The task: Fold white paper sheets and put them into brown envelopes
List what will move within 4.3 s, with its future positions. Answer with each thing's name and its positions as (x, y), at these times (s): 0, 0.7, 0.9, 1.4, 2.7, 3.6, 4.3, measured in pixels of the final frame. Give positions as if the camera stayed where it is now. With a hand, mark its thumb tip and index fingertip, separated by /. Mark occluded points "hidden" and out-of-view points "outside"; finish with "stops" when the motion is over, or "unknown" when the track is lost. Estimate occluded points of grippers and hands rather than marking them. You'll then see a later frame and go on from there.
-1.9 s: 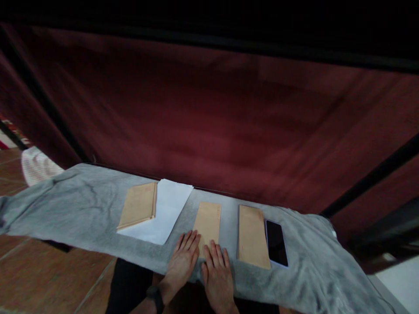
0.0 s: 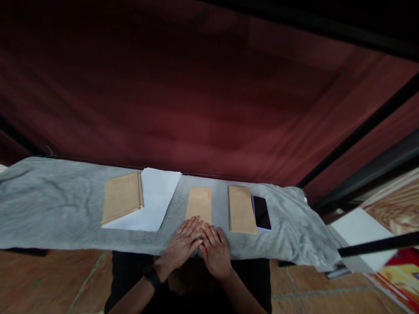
left hand: (200, 242)/(204, 225) (196, 247)/(202, 232) (196, 247)/(202, 232) (197, 247)/(201, 230) (199, 237)/(202, 222) (211, 204)/(213, 195) (203, 242)/(207, 224)
right hand: (200, 247)/(200, 232) (229, 217)/(231, 203) (233, 211)/(237, 199) (233, 212)/(237, 202) (197, 250)/(200, 232) stops

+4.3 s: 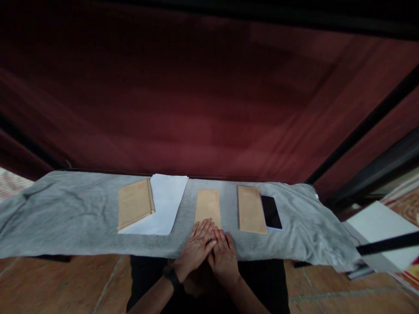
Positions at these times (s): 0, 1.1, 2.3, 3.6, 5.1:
left hand: (214, 243)/(216, 226) (205, 251)/(203, 237) (220, 210)/(219, 199) (204, 253)/(209, 237) (218, 211)/(220, 201)
right hand: (208, 252)/(211, 235) (215, 250)/(219, 233) (213, 256)/(212, 239) (208, 252)/(209, 235) (216, 256)/(214, 237)

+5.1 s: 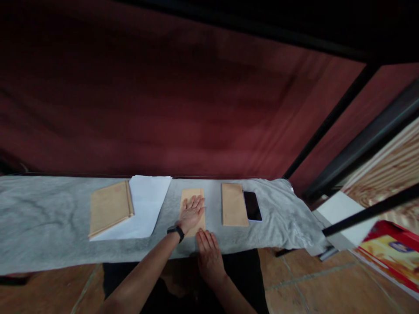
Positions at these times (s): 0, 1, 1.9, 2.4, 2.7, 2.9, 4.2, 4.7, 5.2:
brown envelope: (192, 211) (191, 208) (195, 198) (197, 216) stops
left hand: (202, 210)/(204, 200) (190, 234)/(196, 226) (185, 223)/(183, 226) (189, 237)/(192, 246) (201, 242)/(203, 227) (201, 236)/(205, 223) (206, 240)/(208, 223) (188, 242)/(188, 229) (191, 229)/(185, 221)
right hand: (199, 254)/(197, 235) (199, 228)/(199, 221) (204, 222)/(201, 222) (206, 232)/(207, 224) (208, 236)/(207, 224) (206, 245)/(202, 231) (206, 248)/(202, 234) (204, 246)/(202, 231) (199, 241)/(201, 228)

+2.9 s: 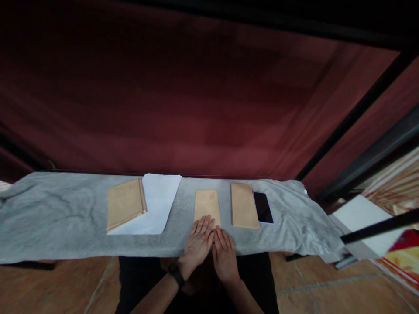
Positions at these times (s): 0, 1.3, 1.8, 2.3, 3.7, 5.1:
brown envelope: (208, 210) (207, 211) (207, 212) (206, 211) (236, 204) hidden
left hand: (211, 235)/(214, 222) (216, 240)/(218, 223) (199, 240)/(198, 227) (201, 227)/(195, 220) (218, 232)/(216, 224) (188, 230)/(190, 222)
right hand: (217, 245)/(213, 230) (216, 247)/(212, 233) (214, 245)/(212, 230) (209, 240)/(211, 227) (236, 222)/(231, 232) unknown

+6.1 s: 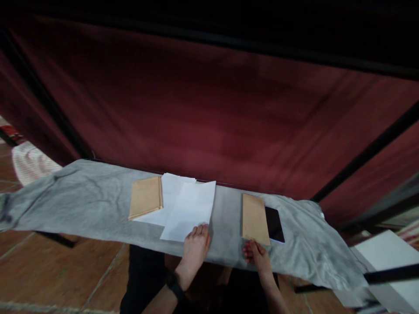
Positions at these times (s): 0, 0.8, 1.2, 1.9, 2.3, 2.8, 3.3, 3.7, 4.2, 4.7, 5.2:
white paper sheet: (192, 210) (215, 219) (213, 218) (212, 216) (213, 215) (211, 216) (210, 217) (212, 215) stops
left hand: (204, 235)/(207, 228) (217, 243)/(218, 237) (199, 235)/(196, 224) (209, 228)/(210, 216) (207, 218)/(207, 207) (208, 203)/(207, 194) (209, 198)/(208, 190) (210, 197)/(209, 190) (203, 238)/(203, 222) (198, 241)/(197, 225) (208, 255)/(210, 236)

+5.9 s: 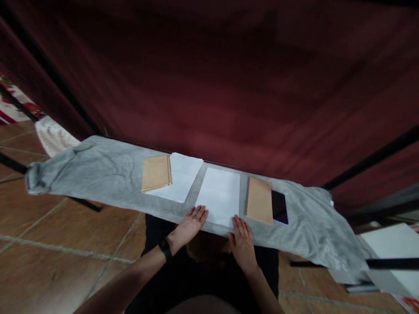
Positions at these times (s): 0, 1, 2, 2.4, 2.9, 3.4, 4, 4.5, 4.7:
left hand: (199, 222)/(208, 214) (193, 210)/(196, 201) (187, 216)/(205, 202) (187, 210)/(201, 204) (210, 218)/(214, 206) (212, 232)/(215, 210) (214, 217)/(218, 208) (217, 192)/(217, 183) (210, 190)/(210, 180)
right hand: (230, 234)/(232, 219) (235, 225)/(232, 220) (239, 230)/(229, 209) (237, 222)/(230, 210) (215, 213)/(215, 202) (220, 212)/(223, 201) (217, 200)/(218, 191) (218, 203)/(216, 193) (219, 199)/(217, 190)

